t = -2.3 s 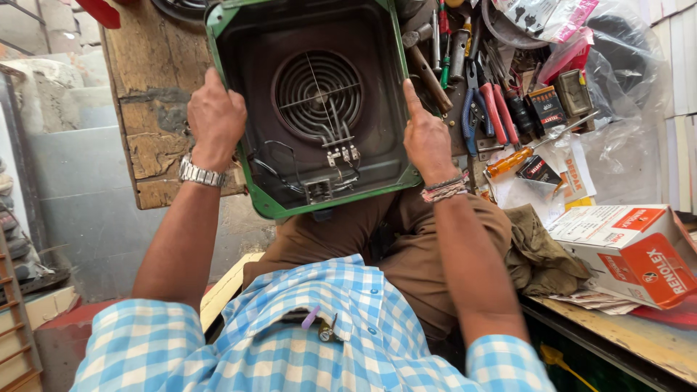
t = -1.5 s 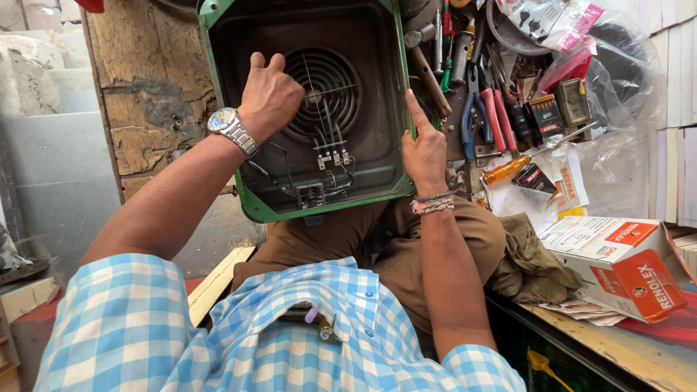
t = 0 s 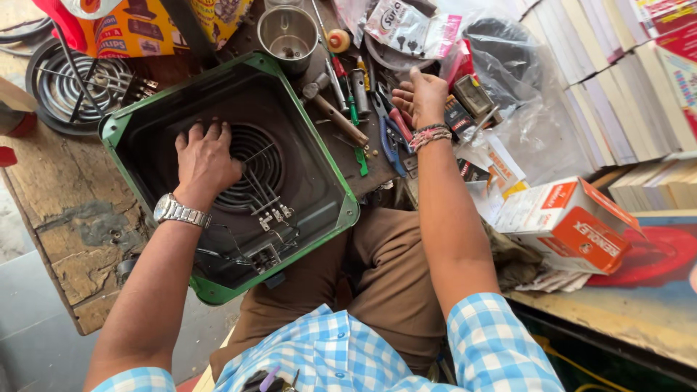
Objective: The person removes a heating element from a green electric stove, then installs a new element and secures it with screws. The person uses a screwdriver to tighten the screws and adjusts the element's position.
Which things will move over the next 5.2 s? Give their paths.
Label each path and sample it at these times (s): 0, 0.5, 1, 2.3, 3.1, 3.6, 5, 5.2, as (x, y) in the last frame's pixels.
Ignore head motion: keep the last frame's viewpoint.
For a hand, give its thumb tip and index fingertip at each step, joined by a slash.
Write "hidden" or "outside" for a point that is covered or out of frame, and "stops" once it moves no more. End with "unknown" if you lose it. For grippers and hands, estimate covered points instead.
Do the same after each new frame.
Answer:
white and pink plastic packet: (412, 29) (407, 43) (369, 112) hidden hidden hidden hidden hidden
round grey metal dish: (394, 50) (398, 57) (361, 136) (338, 95) (310, 122) (302, 117) (397, 81) (397, 81)
bunch of small screws and nuts: hidden hidden hidden (318, 121) (308, 156) (299, 150) (282, 168) (290, 169)
left hand: (235, 159)/(226, 118) (231, 159)/(224, 122) (323, 123)/(311, 106) (486, 331)/(504, 337) (271, 159)/(272, 134) (249, 140)/(261, 132) (249, 153)/(283, 150) (256, 152)/(294, 150)
right hand: (412, 57)/(408, 64) (415, 77)/(410, 82) (399, 144)/(397, 150) (368, 126)/(365, 136) (354, 135)/(360, 146) (343, 136)/(343, 129) (417, 106)/(438, 99) (331, 154)/(337, 149)

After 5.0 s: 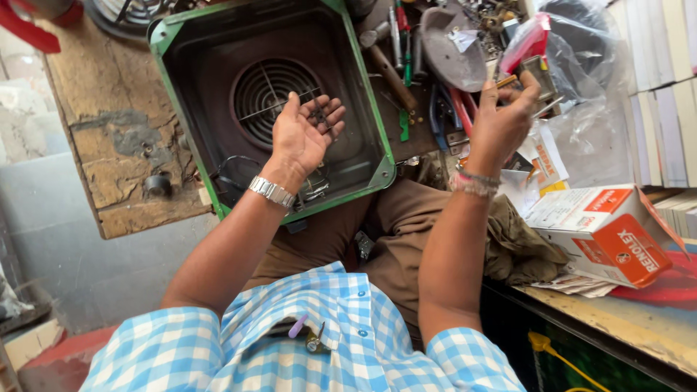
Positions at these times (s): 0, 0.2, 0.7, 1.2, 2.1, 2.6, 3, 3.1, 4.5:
long thin bolt: hidden hidden hidden (379, 86) (354, 101) (348, 91) (366, 104) (360, 107) (359, 111)
bunch of small screws and nuts: (321, 117) (330, 119) (325, 121) (340, 136) (347, 142) stops
left hand: (292, 93)/(326, 98) (299, 94)/(337, 100) (299, 92)/(338, 104) (339, 99)/(350, 107) (334, 97)/(330, 79) (351, 100)/(360, 100) (362, 114)/(362, 116) (358, 112)/(354, 111) (344, 121)/(346, 121)
right hand: (479, 78)/(503, 73) (379, 110)/(386, 106) (367, 110)/(368, 109) (380, 99)/(375, 94) (367, 115)/(368, 108) (377, 102)/(379, 94) (370, 111)/(365, 104) (367, 114)/(361, 106) (378, 105)/(376, 94)

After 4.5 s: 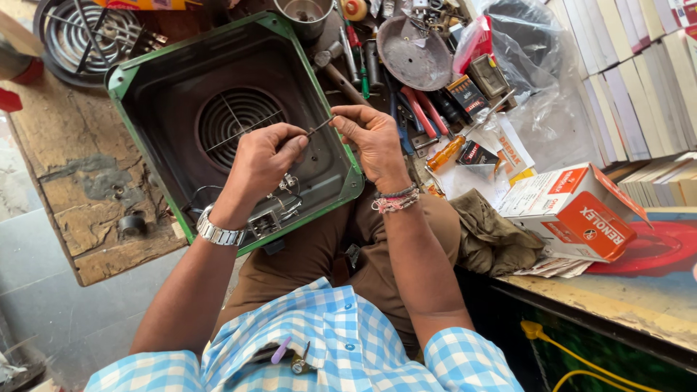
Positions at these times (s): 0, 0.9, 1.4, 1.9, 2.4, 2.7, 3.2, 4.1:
wooden-handled hammer: (342, 84) (357, 80) (365, 78) (423, 89) (441, 102) (387, 125) (376, 134) (375, 134)
long thin bolt: (319, 127) (138, 149) (169, 133) (232, 134) (263, 131) (246, 97) hidden hidden
left hand: (304, 138)/(307, 139) (129, 166)/(127, 164) (158, 157)/(154, 151) (219, 149)/(215, 143) (253, 143)/(251, 138) (234, 117)/(232, 115) (222, 18)/(214, 12) outside
right hand: (337, 120)/(334, 110) (362, 89)/(360, 76) (362, 96)/(372, 71) (402, 109)/(412, 107) (415, 106)/(425, 107) (394, 136)/(390, 115) (382, 147)/(381, 127) (379, 151)/(381, 127)

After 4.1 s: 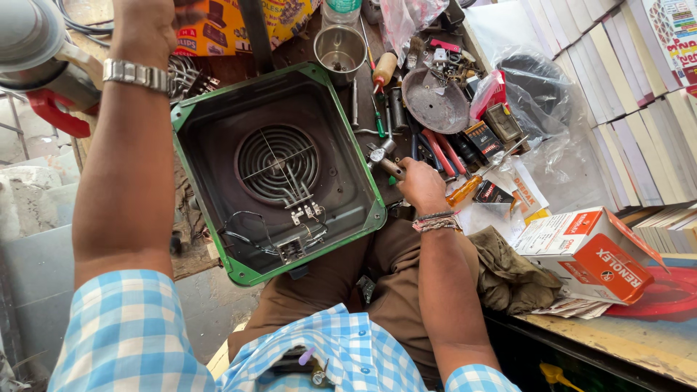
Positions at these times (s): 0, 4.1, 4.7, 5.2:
left hand: outside outside outside/(236, 8) outside/(237, 12)
right hand: (399, 186)/(401, 164) outside outside (291, 2)/outside

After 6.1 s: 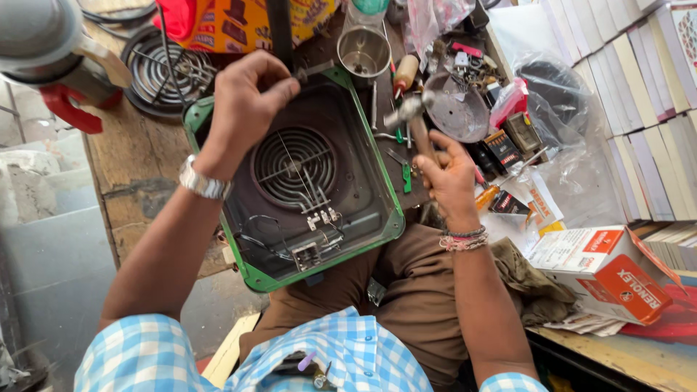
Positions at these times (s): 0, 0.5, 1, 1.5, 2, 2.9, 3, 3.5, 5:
wooden-handled hammer: (420, 136) (411, 158) (418, 170) stops
long thin bolt: (315, 71) (317, 145) (284, 162) (290, 161) (324, 169) (334, 169) (306, 160) (291, 162) (295, 163)
left hand: (294, 83)/(286, 82) (301, 153)/(292, 146) (278, 154)/(274, 146) (283, 155)/(280, 148) (312, 163)/(312, 161) (320, 162)/(315, 163) (296, 153)/(290, 152) (284, 154)/(279, 153) (292, 155)/(284, 158)
right hand: (417, 155)/(428, 131) (412, 165)/(420, 148) (385, 171)/(385, 160) (391, 173)/(391, 161) (340, 180)/(340, 162) (351, 182)/(371, 154) (363, 176)/(385, 147) (376, 172)/(391, 146) (360, 182)/(362, 170)

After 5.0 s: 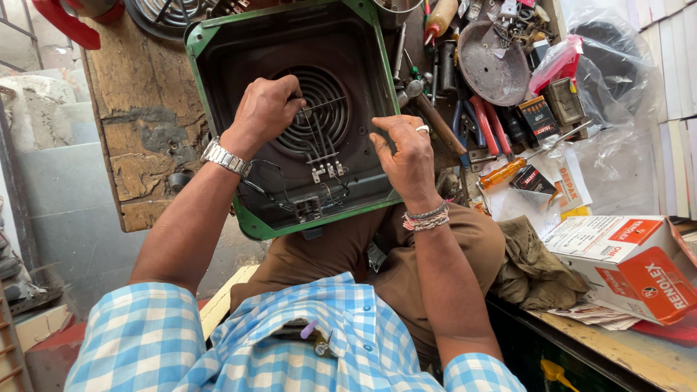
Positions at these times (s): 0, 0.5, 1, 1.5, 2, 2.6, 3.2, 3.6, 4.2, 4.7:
left hand: (303, 99)/(293, 101) (303, 99)/(294, 99) (302, 100)/(295, 99) (304, 92)/(294, 89) (304, 99)/(294, 96) (304, 100)/(297, 95) (301, 96)/(290, 96) (307, 106)/(297, 107) (309, 111)/(307, 103) (290, 105)/(297, 92)
right hand: (372, 135)/(376, 122) (373, 136)/(375, 122) (374, 137)/(377, 125) (373, 136)/(376, 125) (372, 137)/(375, 125) (374, 138)/(377, 126) (375, 138)/(378, 126) (375, 138)/(377, 127) (345, 127)/(346, 110) (305, 105)/(307, 98)

